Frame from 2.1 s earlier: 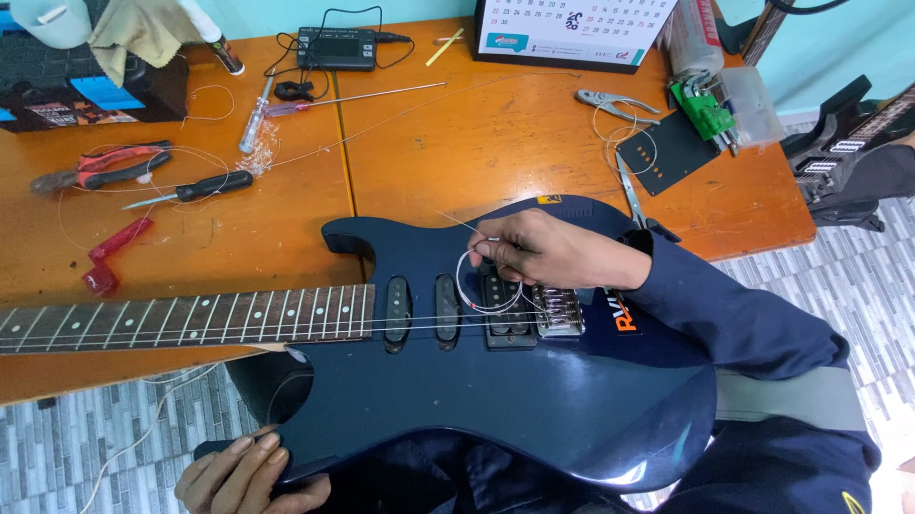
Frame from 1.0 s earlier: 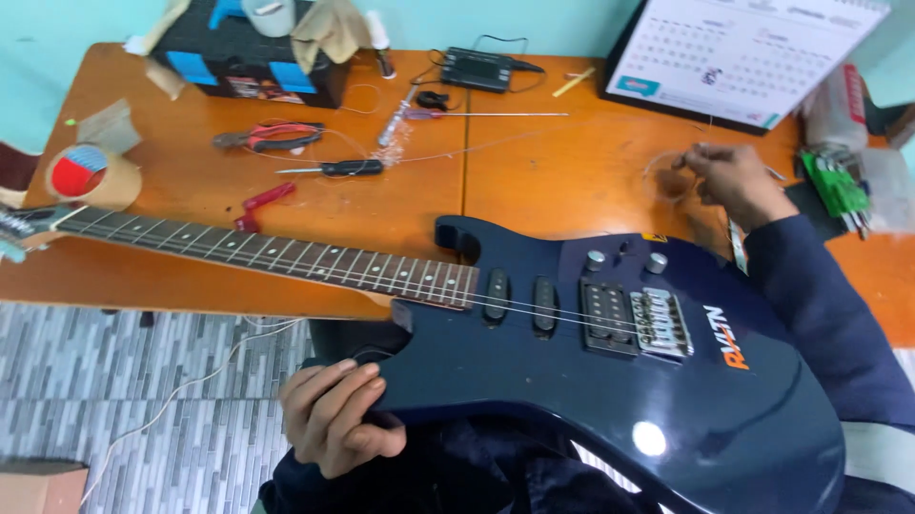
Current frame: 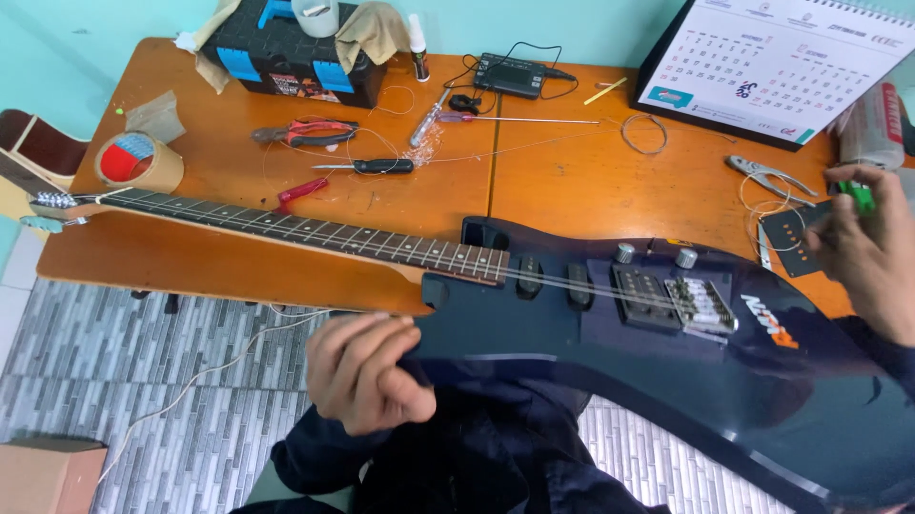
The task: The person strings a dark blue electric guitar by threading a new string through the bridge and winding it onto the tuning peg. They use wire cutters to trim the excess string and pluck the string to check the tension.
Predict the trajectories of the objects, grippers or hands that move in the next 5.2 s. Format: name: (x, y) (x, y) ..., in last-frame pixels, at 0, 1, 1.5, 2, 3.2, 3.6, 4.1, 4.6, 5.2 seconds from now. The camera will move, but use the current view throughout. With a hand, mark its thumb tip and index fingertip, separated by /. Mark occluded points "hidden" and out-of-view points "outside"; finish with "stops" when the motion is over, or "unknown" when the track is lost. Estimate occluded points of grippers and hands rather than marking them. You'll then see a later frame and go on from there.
dark blue electric guitar: (586, 314) (604, 170) (589, 149) (574, 133) (603, 176) (601, 177) (604, 178) (626, 207) (615, 329)
uncoiled guitar string: hidden (722, 255) (706, 235) (715, 225) (693, 230) (693, 234) (707, 215) (697, 261) hidden
left hand: (393, 365)/(417, 328) (418, 11)/(411, 78) outside/(407, 57) outside/(407, 43) (408, 28)/(404, 107) (409, 29)/(406, 103) (415, 31)/(411, 101) (409, 113)/(439, 131) (396, 351)/(417, 318)
right hand: (841, 191)/(830, 177) (714, 275)/(708, 280) (705, 242)/(695, 269) (711, 231)/(704, 260) (695, 230)/(689, 237) (688, 240)/(680, 266) (705, 218)/(694, 243) (692, 276)/(704, 249) (662, 320)/(675, 339)

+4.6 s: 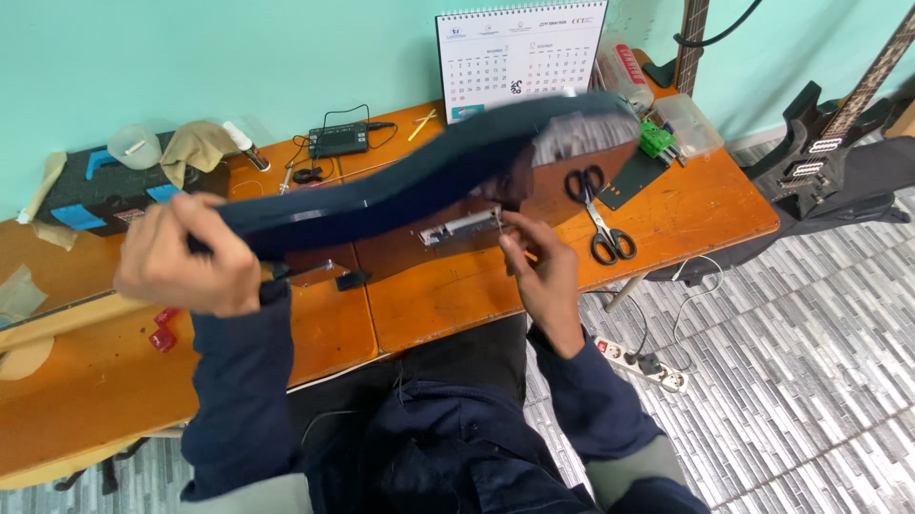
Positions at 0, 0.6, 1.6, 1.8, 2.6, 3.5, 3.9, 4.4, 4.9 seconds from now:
dark blue electric guitar: (407, 207) (427, 302) (424, 299) (420, 301) (395, 215) (387, 194) (383, 182) (386, 171) (385, 170)
uncoiled guitar string: (502, 226) hidden hidden hidden (494, 223) (484, 202) (472, 189) (473, 166) (473, 172)
left hand: (174, 203)/(221, 207) (229, 396)/(259, 364) (230, 397)/(261, 366) (214, 372)/(252, 350) (171, 212)/(217, 220) (181, 159)/(207, 203) (183, 118)/(207, 158) (192, 100)/(223, 149) (195, 101)/(222, 148)
right hand: (503, 239)/(502, 215) (511, 283)/(526, 294) (518, 291)/(535, 304) (514, 286)/(531, 298) (503, 246)/(496, 221) (488, 200)/(490, 198) (473, 183)/(483, 179) (473, 156)/(478, 158) (471, 165)/(475, 172)

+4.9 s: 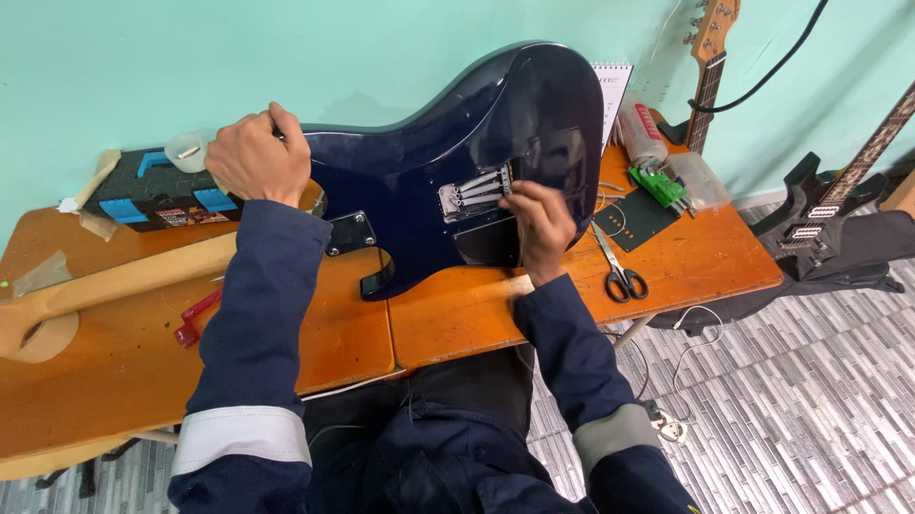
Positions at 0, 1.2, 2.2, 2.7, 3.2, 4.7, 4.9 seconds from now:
uncoiled guitar string: (505, 197) (518, 186) (542, 238) (546, 245) (542, 246) (524, 249) (524, 249)
left hand: (265, 110)/(280, 154) (261, 122)/(276, 167) (264, 119)/(276, 165) (262, 120)/(275, 167) (260, 121)/(273, 167) (257, 130)/(268, 169) (259, 131)/(269, 171)
right hand: (503, 190)/(506, 197) (514, 185)/(510, 227) (533, 358)/(521, 360) (570, 361)/(550, 357) (572, 340)/(553, 344) (502, 336)/(508, 299) (508, 331)/(499, 325)

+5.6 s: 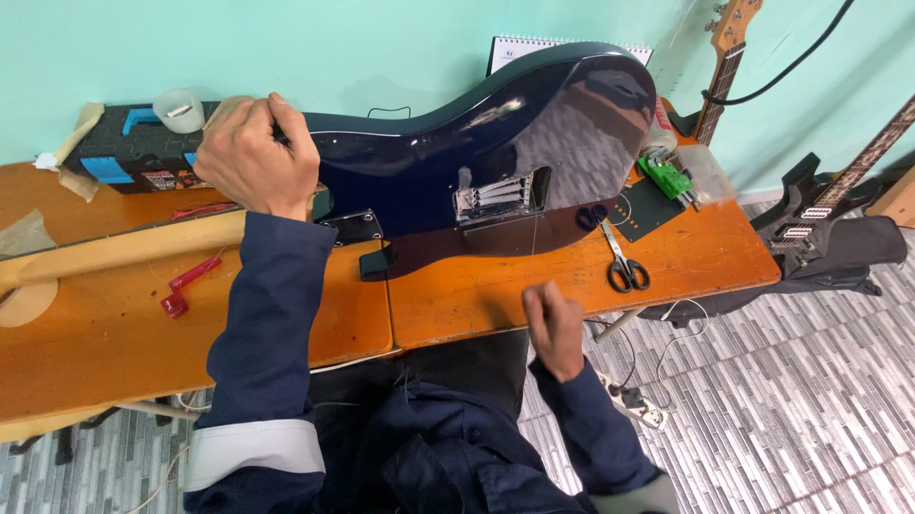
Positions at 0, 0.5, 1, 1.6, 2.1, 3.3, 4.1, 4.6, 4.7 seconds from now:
uncoiled guitar string: (535, 236) (534, 181) hidden hidden hidden hidden hidden hidden hidden
left hand: (269, 97)/(278, 140) (269, 97)/(278, 143) (269, 98)/(278, 140) (270, 97)/(280, 142) (270, 98)/(280, 140) (267, 99)/(277, 146) (270, 101)/(277, 146) (265, 111)/(284, 148) (266, 117)/(284, 150)
right hand: (527, 292)/(532, 309) (535, 184)/(540, 218) (522, 223)/(531, 191) (500, 234)/(519, 202) (507, 208)/(502, 197) (526, 180)/(532, 186) (528, 210)/(527, 188) (541, 228)/(565, 209) (583, 229)/(619, 215)

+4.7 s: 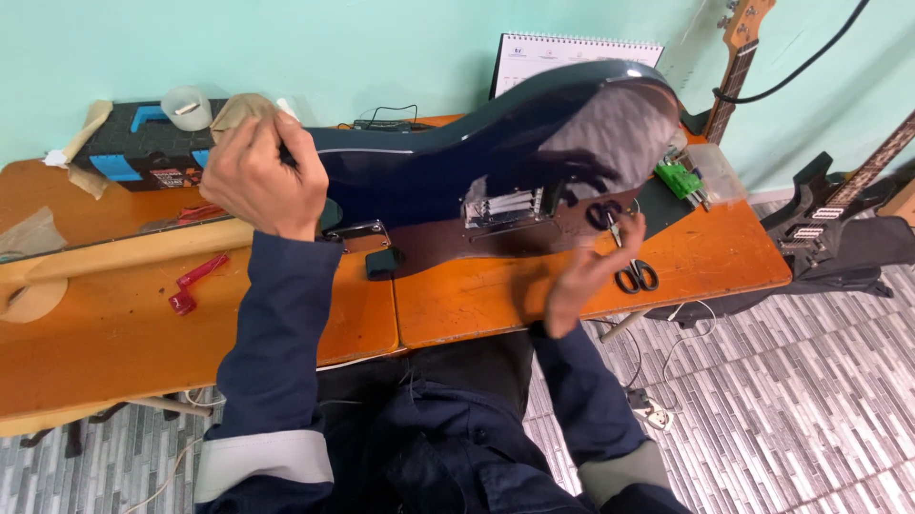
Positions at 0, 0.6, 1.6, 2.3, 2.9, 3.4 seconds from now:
dark blue electric guitar: (446, 188) (435, 206) (454, 295) (447, 274) (449, 266) (452, 265)
left hand: (273, 120)/(290, 153) (212, 183)/(269, 177) (280, 340)/(173, 291) (282, 333)/(221, 286) (295, 337)/(236, 294) (302, 338)/(264, 304)
right hand: (591, 233)/(627, 219) (668, 221)/(625, 199) unknown

